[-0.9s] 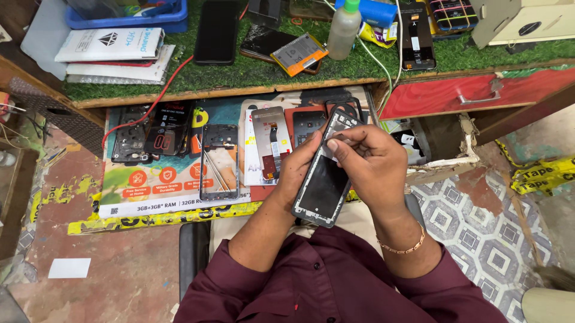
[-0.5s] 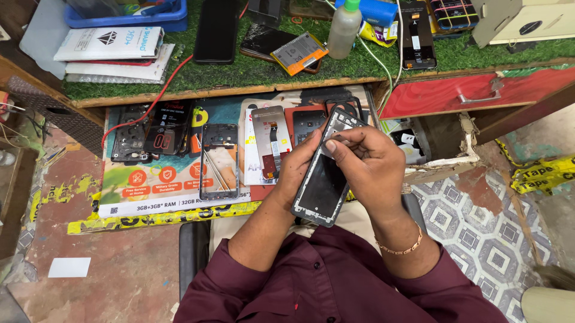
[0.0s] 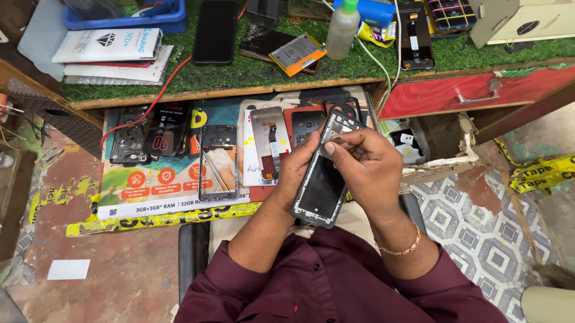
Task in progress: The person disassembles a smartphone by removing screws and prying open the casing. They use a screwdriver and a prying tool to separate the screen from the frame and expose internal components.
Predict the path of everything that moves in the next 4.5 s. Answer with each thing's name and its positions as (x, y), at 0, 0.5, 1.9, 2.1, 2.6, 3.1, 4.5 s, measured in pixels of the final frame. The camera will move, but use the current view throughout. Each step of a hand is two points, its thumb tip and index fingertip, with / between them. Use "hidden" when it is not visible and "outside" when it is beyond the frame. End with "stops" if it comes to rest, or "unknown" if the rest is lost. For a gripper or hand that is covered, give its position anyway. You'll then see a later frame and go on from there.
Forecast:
black and silver smartphone frame: (327, 169) (327, 169) (325, 169) (324, 176) (324, 184) (324, 188) (332, 182)
left hand: (313, 134)/(337, 116) (313, 132)/(338, 122) (310, 133)/(336, 126) (313, 133)/(343, 139) (318, 141)/(350, 160) (321, 141)/(354, 164) (318, 146)/(350, 148)
right hand: (332, 145)/(338, 144) (329, 148)/(334, 145) (331, 146)/(339, 140) (338, 138)/(335, 131) (329, 153)/(331, 130) (321, 166)/(333, 130) (348, 134)/(349, 124)

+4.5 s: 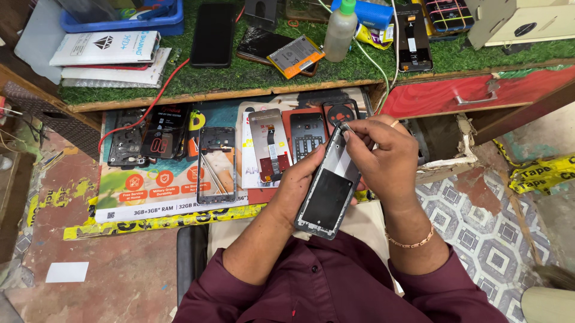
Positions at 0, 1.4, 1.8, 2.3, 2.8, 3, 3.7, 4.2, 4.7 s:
black and silver smartphone frame: (332, 182) (324, 159) (333, 176) (329, 175) (325, 181) (325, 176) (323, 173) (319, 156) (314, 153)
left hand: (318, 147)/(349, 149) (306, 128)/(336, 132) (317, 143)/(348, 147) (312, 138)/(341, 151) (312, 141)/(340, 154) (309, 137)/(341, 152) (310, 134)/(338, 146) (298, 126)/(330, 128) (292, 122)/(328, 133)
right hand: (347, 134)/(348, 125) (303, 194)/(304, 185) (347, 123)/(351, 118) (323, 164)/(326, 156) (333, 144)/(337, 138) (319, 166)/(322, 159) (326, 145)/(333, 143) (303, 201)/(306, 196) (296, 246)/(298, 237)

